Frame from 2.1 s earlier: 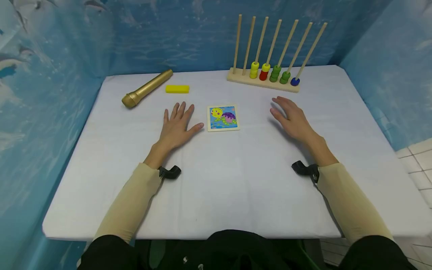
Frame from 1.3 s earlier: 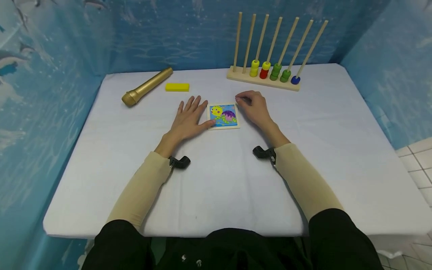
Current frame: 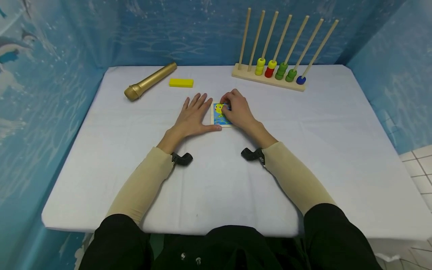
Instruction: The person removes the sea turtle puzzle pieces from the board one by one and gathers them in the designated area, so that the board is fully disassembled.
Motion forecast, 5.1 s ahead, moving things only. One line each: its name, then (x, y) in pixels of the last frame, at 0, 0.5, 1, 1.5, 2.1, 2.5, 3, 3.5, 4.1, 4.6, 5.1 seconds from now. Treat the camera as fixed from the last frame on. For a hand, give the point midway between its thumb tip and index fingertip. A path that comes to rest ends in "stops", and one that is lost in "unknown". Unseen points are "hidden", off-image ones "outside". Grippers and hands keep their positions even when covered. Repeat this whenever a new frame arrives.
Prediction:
blue jigsaw piece with yellow turtle face: (218, 107) (218, 107) (220, 105) (218, 103) (240, 94) (252, 94) (250, 96) stops
right hand: (229, 105) (223, 109) (225, 106) (225, 104) (252, 92) (264, 91) (262, 93) (245, 97) (230, 107) stops

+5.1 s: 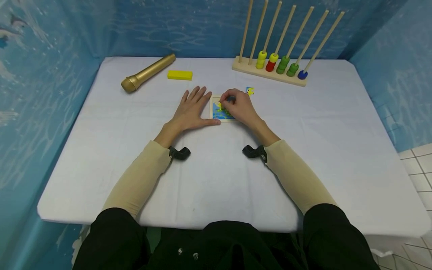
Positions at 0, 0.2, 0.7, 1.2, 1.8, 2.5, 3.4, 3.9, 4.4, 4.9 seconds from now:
blue jigsaw piece with yellow flipper: (218, 107) (218, 107) (226, 100) (250, 101) stops
right hand: (228, 101) (228, 102) (238, 95) (261, 96) (264, 93) (259, 92) (230, 110) stops

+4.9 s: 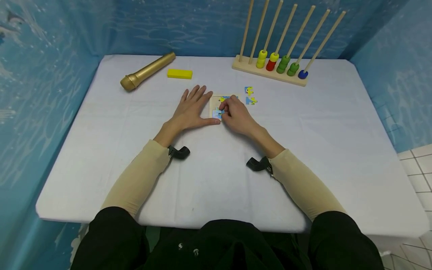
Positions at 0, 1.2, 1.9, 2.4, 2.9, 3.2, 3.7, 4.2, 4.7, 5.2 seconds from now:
blue water corner jigsaw piece: (217, 114) (251, 114) stops
right hand: (229, 112) (259, 107) (262, 113) (261, 107) (245, 99) (238, 98) (235, 99) (233, 100) (234, 100) (235, 96)

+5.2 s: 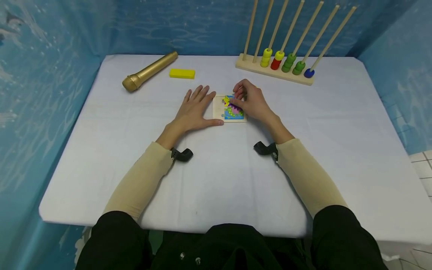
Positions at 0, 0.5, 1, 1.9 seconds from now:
blue edge jigsaw piece with yellow patch: (229, 99) (229, 99) (236, 89) (268, 88)
right hand: (239, 96) (237, 101) (245, 90) (280, 83)

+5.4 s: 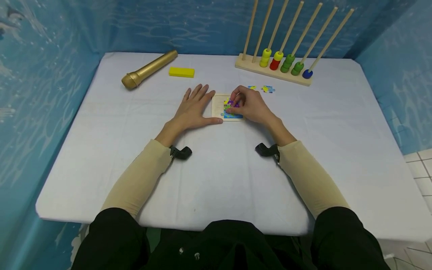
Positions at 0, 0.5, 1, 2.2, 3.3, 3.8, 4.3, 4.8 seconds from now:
purple, yellow and green jigsaw piece: (230, 103) (236, 96) (274, 101) (273, 101) hidden (270, 102) stops
right hand: (236, 106) (245, 98) (285, 97) (278, 101) (269, 102) (240, 110) (236, 114) (237, 115)

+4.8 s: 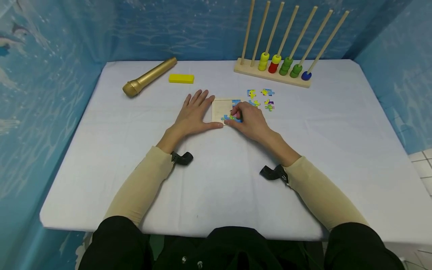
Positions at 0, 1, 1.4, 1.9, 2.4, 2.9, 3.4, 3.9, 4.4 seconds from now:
blue edge jigsaw piece with green patch: (228, 118) (228, 118) (228, 119) (230, 118) (271, 118) (271, 117) hidden hidden hidden
right hand: (236, 118) (236, 119) (236, 120) (242, 116) (280, 112) (284, 111) (261, 110) (243, 103) (243, 104)

